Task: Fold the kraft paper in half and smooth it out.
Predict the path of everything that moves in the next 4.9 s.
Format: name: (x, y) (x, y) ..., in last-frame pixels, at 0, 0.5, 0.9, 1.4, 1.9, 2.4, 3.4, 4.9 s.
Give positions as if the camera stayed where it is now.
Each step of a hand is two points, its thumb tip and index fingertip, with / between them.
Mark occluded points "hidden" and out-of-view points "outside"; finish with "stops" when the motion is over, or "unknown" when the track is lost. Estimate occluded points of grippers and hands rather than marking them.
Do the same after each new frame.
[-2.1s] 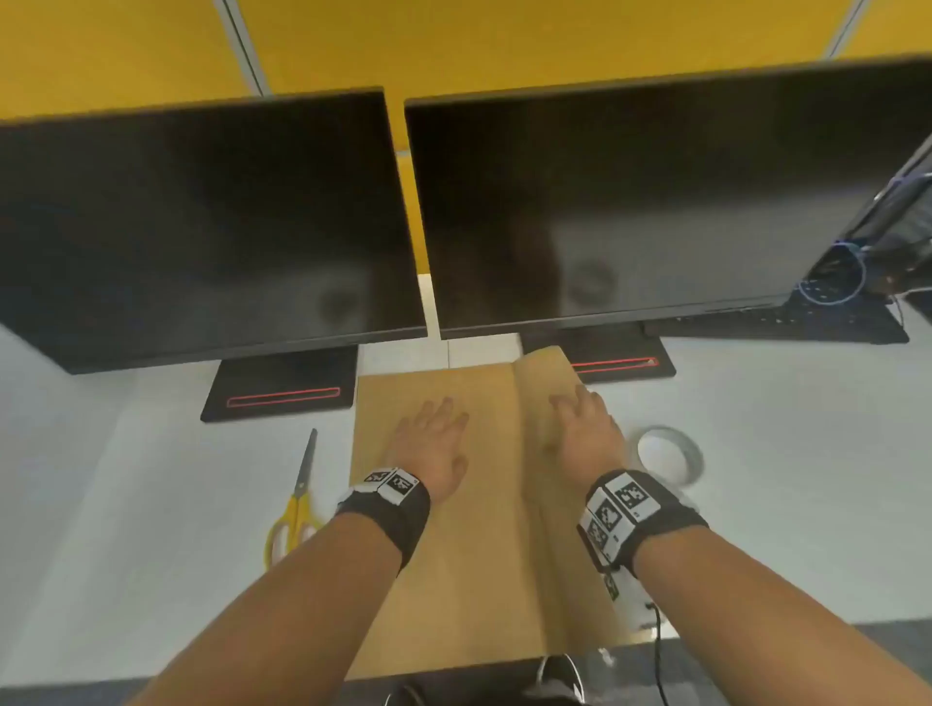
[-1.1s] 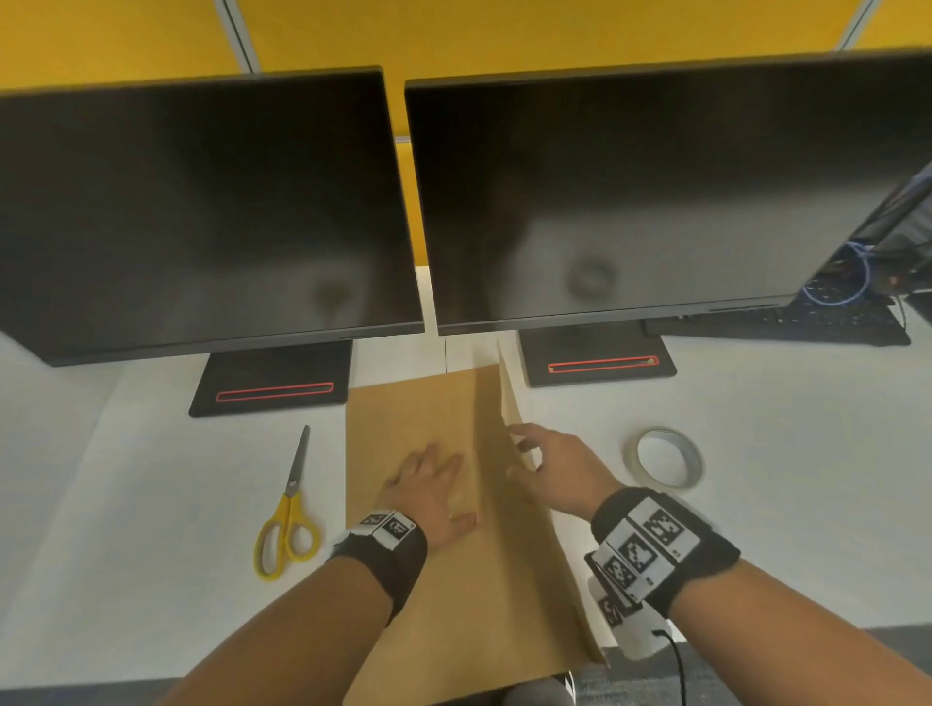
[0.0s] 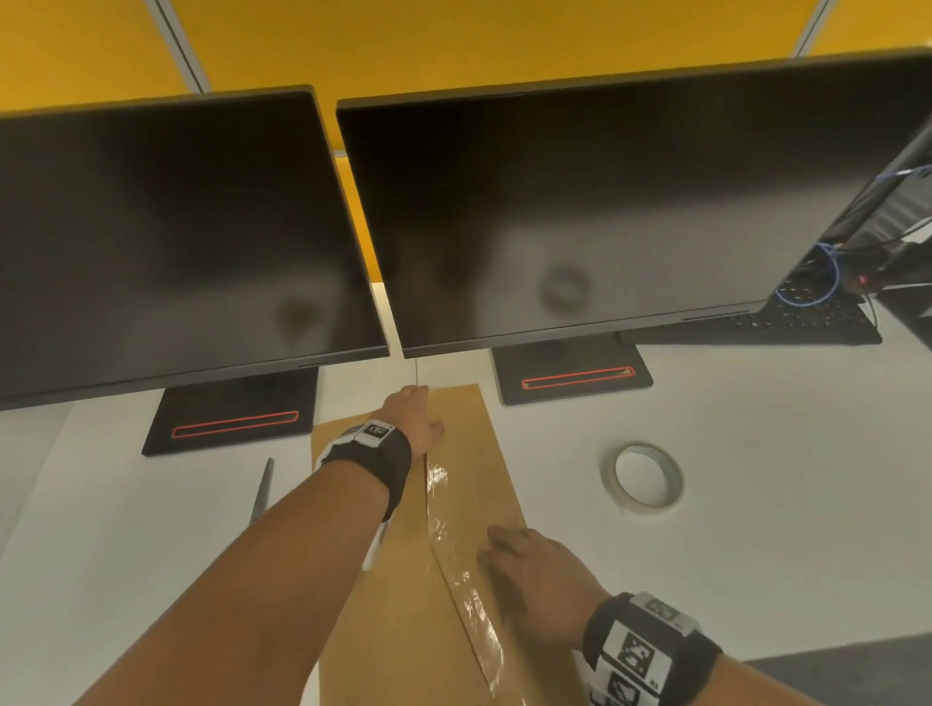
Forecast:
brown kraft paper envelope: (425, 553) (429, 554) (432, 551) (457, 562) (454, 560) (426, 559) (439, 548) (439, 548)
yellow-handled scissors: (258, 512) (258, 512) (258, 512) hidden hidden hidden (231, 527) (228, 529)
left hand: (444, 420)/(427, 385) (448, 425)/(430, 387) (450, 423)/(428, 393) (429, 409)/(407, 398) (336, 457)/(293, 453) (301, 509)/(260, 516) (242, 524)/(239, 504) (437, 477)/(414, 437)
right hand: (506, 606)/(476, 548) (494, 560)/(472, 529) (496, 566)/(475, 536) (513, 510)/(506, 452) (486, 470)/(491, 436) (473, 511)/(444, 479) (477, 511)/(457, 479) (574, 473)/(575, 446)

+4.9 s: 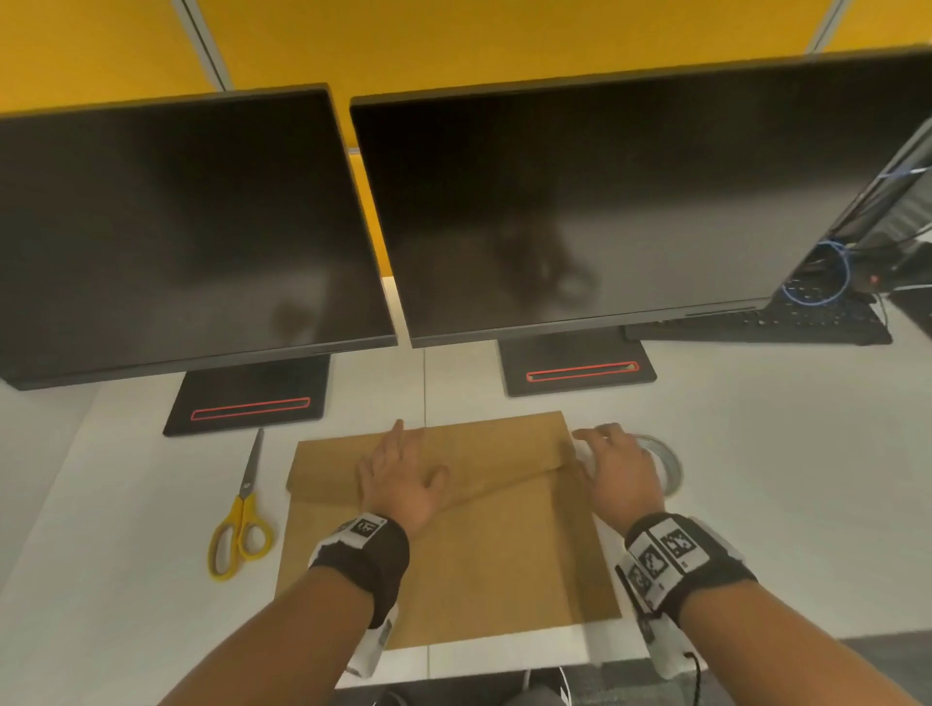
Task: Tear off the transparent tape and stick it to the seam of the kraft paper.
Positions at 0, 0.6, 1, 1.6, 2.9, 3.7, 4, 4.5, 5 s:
roll of transparent tape: (645, 466) (637, 460) (565, 411) (453, 441) (468, 430) (451, 458) (437, 454) (433, 470) (415, 478)
left hand: (441, 462)/(420, 424) (502, 464)/(493, 439) (507, 405)/(513, 386) (439, 414)/(431, 436) (476, 412)/(458, 432) (464, 429)/(435, 457) (464, 438)/(441, 453) (455, 437)/(418, 460) (455, 450)/(410, 476)
right hand: (574, 462)/(576, 436) (614, 464)/(616, 429) (563, 406)/(553, 389) (473, 401)/(464, 399) (503, 411)/(501, 417) (531, 426)/(528, 432) (542, 422)/(535, 430) (549, 435)/(547, 437) (549, 437)/(545, 437)

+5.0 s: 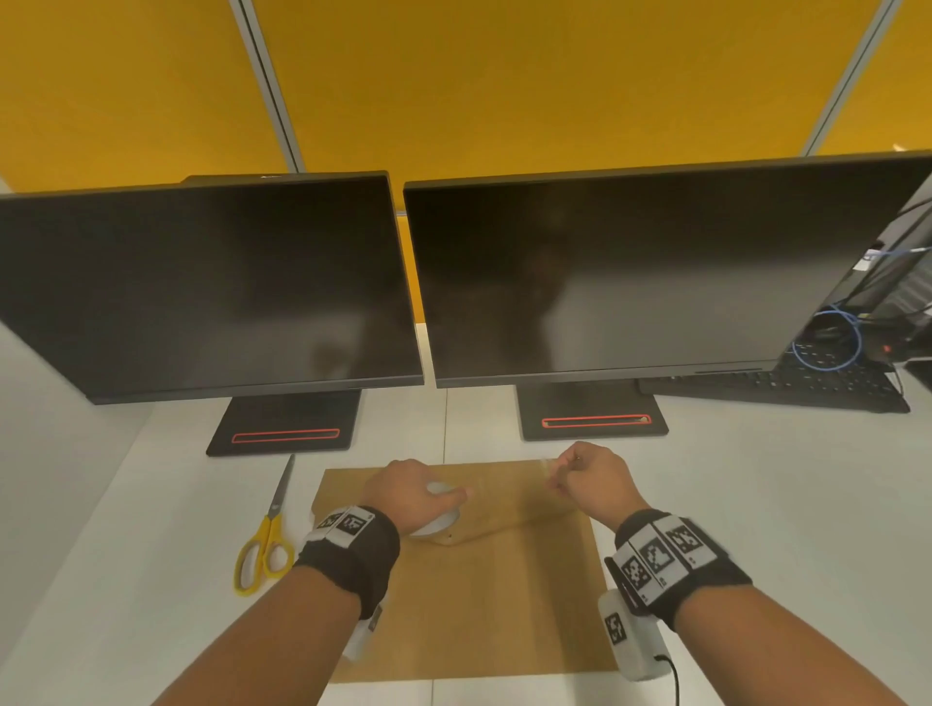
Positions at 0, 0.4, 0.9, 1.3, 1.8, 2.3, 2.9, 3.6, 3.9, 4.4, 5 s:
roll of transparent tape: (433, 508) (431, 510) (429, 516) (419, 515) (406, 521) (407, 518) (406, 543) hidden hidden hidden hidden
left hand: (471, 484)/(428, 506) (459, 485)/(424, 511) (457, 488)/(420, 519) (446, 481)/(405, 499) (446, 489)/(397, 510) (444, 491)/(404, 511) (448, 514)/(419, 515) (452, 534)/(434, 531) (452, 533)/(439, 527) (448, 529)/(443, 532) (448, 525)/(449, 530)
right hand: (560, 479)/(555, 478) (567, 480)/(562, 481) (581, 480)/(575, 485) (579, 472)/(580, 482) (586, 476)/(583, 483) (600, 473)/(600, 480) (595, 492)/(595, 495) (593, 508)/(592, 507) (592, 506)/(592, 510) (597, 509)/(593, 515) (597, 513)/(597, 502)

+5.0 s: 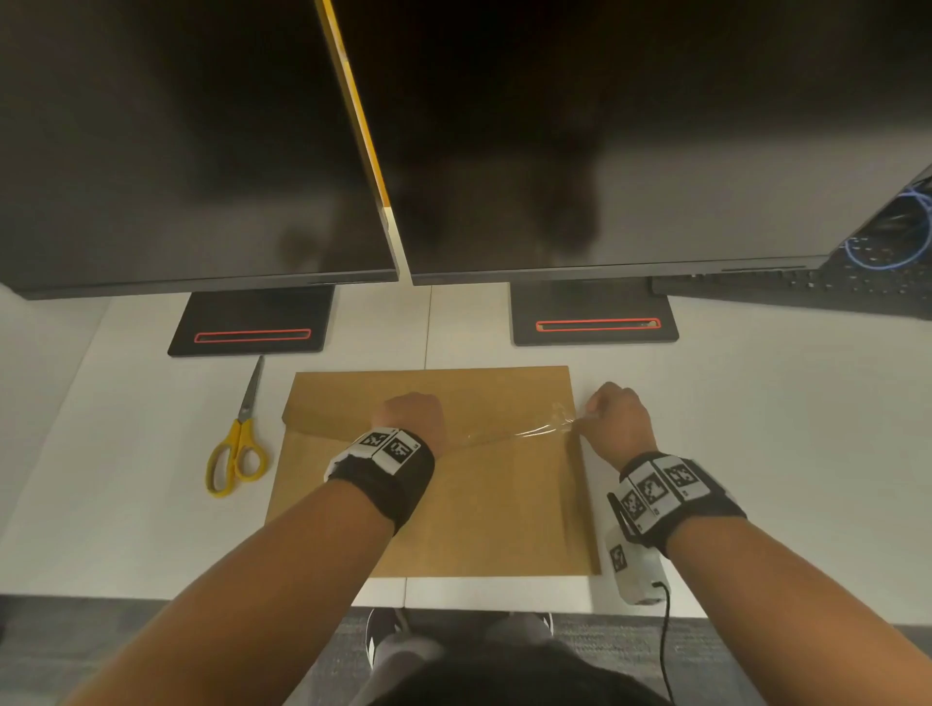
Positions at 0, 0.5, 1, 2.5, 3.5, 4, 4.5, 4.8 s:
roll of transparent tape: hidden hidden hidden (397, 455) hidden hidden (376, 437) (374, 444)
left hand: (425, 435)/(426, 439) (425, 434)/(426, 437) (425, 434)/(426, 439) (433, 432)/(411, 440) (416, 461)/(420, 458) (406, 451)/(386, 448) (388, 498)/(377, 486) (381, 474)/(374, 462)
right hand: (587, 424)/(588, 414) (477, 470)/(442, 451) (490, 466)/(461, 441) (473, 465)/(445, 443) (458, 470)/(410, 444) (469, 470)/(426, 439) (478, 465)/(423, 442) (480, 462)/(425, 441)

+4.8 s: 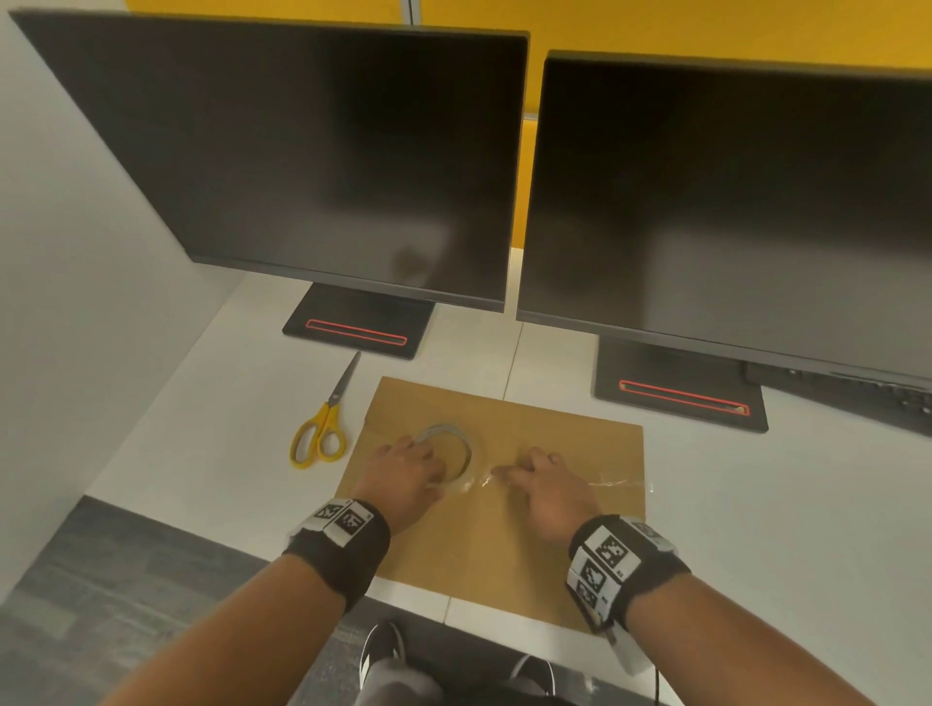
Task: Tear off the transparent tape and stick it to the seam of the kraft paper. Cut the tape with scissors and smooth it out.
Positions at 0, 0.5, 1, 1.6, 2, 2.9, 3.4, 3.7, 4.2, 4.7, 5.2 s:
yellow-handled scissors: (326, 410) (326, 407) (328, 413) (449, 405) (539, 429) (559, 485) (557, 500) (548, 483) (546, 482) (545, 487) (542, 497)
left hand: (447, 486)/(441, 473) (354, 418)/(334, 385) (338, 435)/(311, 416) (460, 419)/(452, 416) (551, 455)/(538, 437) (440, 491)/(469, 423) (467, 487)/(459, 450) (457, 497)/(449, 461) (457, 476)/(442, 482) (469, 453)/(474, 428) (470, 449)/(472, 448)
right hand: (543, 500)/(493, 465) (534, 494)/(489, 463) (529, 489)/(488, 464) (510, 458)/(509, 432) (542, 425)/(539, 435) (542, 521)/(551, 462) (581, 521)/(552, 478) (573, 502)/(548, 467) (545, 504)/(543, 465) (548, 511)/(538, 470) (566, 511)/(528, 476)

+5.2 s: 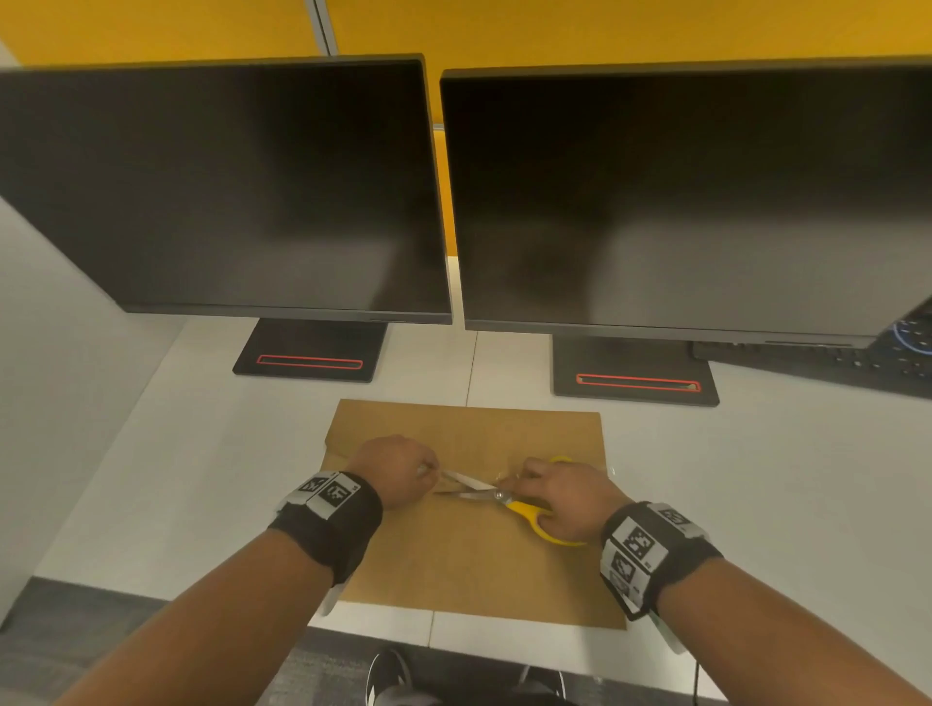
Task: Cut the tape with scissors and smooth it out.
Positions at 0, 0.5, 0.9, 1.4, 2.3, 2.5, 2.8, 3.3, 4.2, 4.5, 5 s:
roll of transparent tape: (417, 473) (419, 471) (419, 470) (419, 468) (552, 442) (598, 451) (631, 456) (652, 454) (643, 454) stops
yellow-handled scissors: (513, 502) (504, 500) (499, 502) (493, 505) (644, 468) (674, 485) (684, 488) (708, 491) (701, 495) stops
left hand: (434, 465)/(438, 464) (439, 463)/(442, 466) (444, 461)/(445, 463) (444, 459)/(446, 463) (549, 465)/(578, 440) (595, 475)/(616, 462) (609, 480)/(640, 478) (631, 477)/(660, 466) (455, 475)/(436, 424) (429, 474)/(431, 428) (431, 474)/(431, 428)
right hand: (537, 513)/(496, 484) (534, 505)/(491, 483) (529, 506)/(484, 484) (515, 506)/(476, 485) (650, 497)/(646, 465) (680, 512)/(675, 489) (696, 516)/(683, 496) (707, 527)/(701, 501) (501, 503)/(480, 471) (496, 504)/(481, 471) (502, 505)/(539, 452)

